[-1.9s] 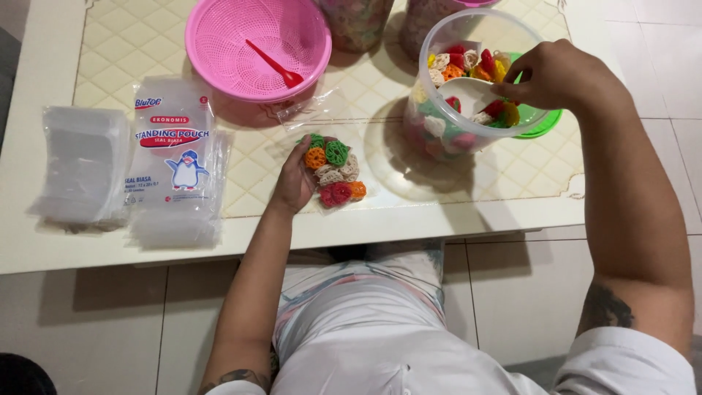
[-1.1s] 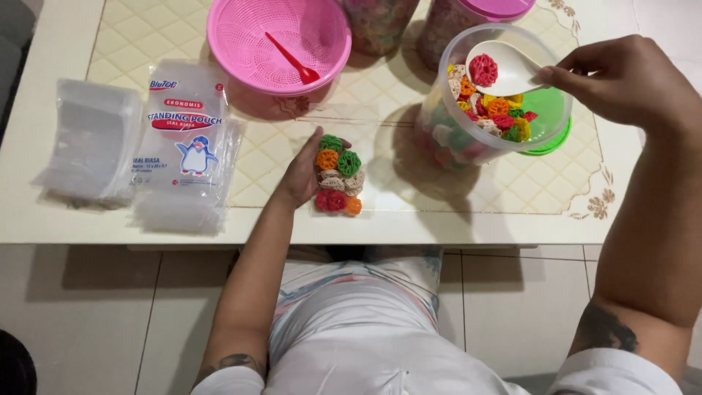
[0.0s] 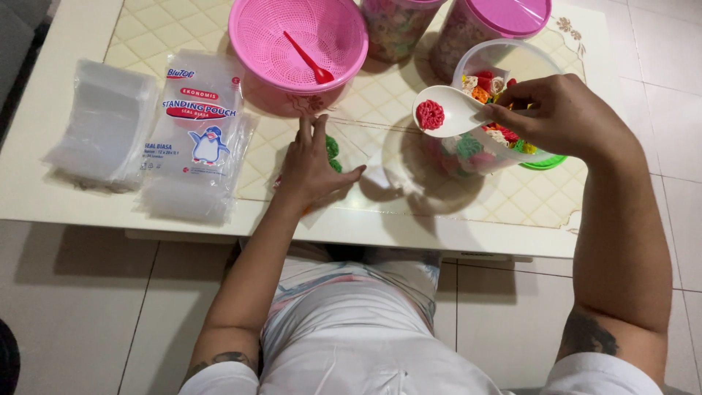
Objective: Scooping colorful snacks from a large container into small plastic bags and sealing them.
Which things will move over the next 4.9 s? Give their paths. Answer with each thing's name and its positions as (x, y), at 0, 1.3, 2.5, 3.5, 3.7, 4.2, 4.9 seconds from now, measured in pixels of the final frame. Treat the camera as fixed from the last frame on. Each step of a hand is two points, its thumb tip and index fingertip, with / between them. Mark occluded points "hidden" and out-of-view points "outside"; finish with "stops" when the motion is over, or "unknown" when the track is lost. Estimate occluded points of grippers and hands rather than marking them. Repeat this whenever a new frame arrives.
white plastic serving spoon: (466, 112) (532, 78) (509, 114) stops
clear pouch of colorful snacks: (320, 165) (341, 151) (362, 167) (337, 144) (338, 144) (341, 142) (336, 146)
red round lattice cracker: (430, 114) (352, 148) (371, 144) (337, 122) stops
left hand: (364, 171)/(327, 116) (375, 160)/(328, 90) (357, 153)/(355, 143) (362, 153)/(350, 141) (363, 152)/(353, 142) (358, 148)/(351, 134) (362, 156)/(348, 143)
right hand: (488, 113)/(499, 125) (555, 92)/(576, 95) (357, 156)/(366, 147) (359, 163)/(366, 148) (359, 163)/(365, 147) (361, 163)/(366, 149) (353, 170)/(357, 158)

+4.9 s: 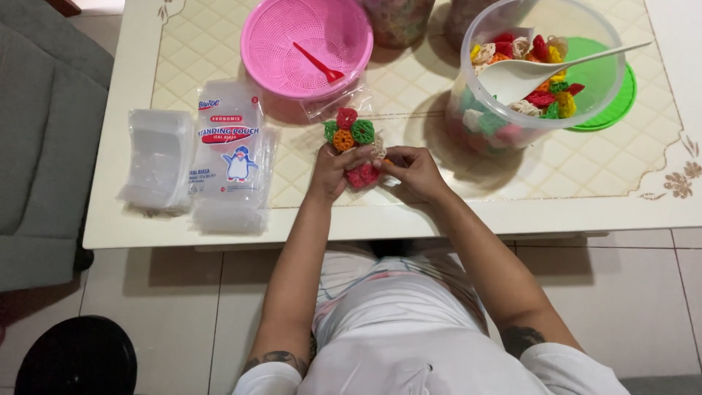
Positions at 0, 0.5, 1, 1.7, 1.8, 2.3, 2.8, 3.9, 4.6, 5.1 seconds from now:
clear pouch of colorful snacks: (351, 143) (355, 141) (357, 145) (370, 164) (371, 163) (377, 172) (375, 177) (374, 183) (377, 187) (377, 191)
red round lattice cracker: (347, 118) (349, 115) (350, 120) (373, 138) (374, 138) (391, 146) (389, 156) (388, 161) (391, 162) (388, 169)
left hand: (377, 149)/(362, 138) (359, 126)/(360, 130) (361, 133)/(359, 130) (362, 132)/(363, 137) (363, 132)/(363, 135) (379, 150)/(378, 145) (369, 134)/(371, 135) (370, 138)/(372, 142) (379, 140)/(379, 145) (382, 148)/(380, 145)
right hand: (373, 164)/(375, 151) (378, 154)/(382, 143) (372, 160)/(380, 154) (372, 164)/(381, 155) (371, 159)/(380, 154) (398, 132)/(395, 134) (396, 139)/(395, 141) (388, 142)/(391, 144) (383, 142)/(386, 141) (378, 150)/(382, 150)

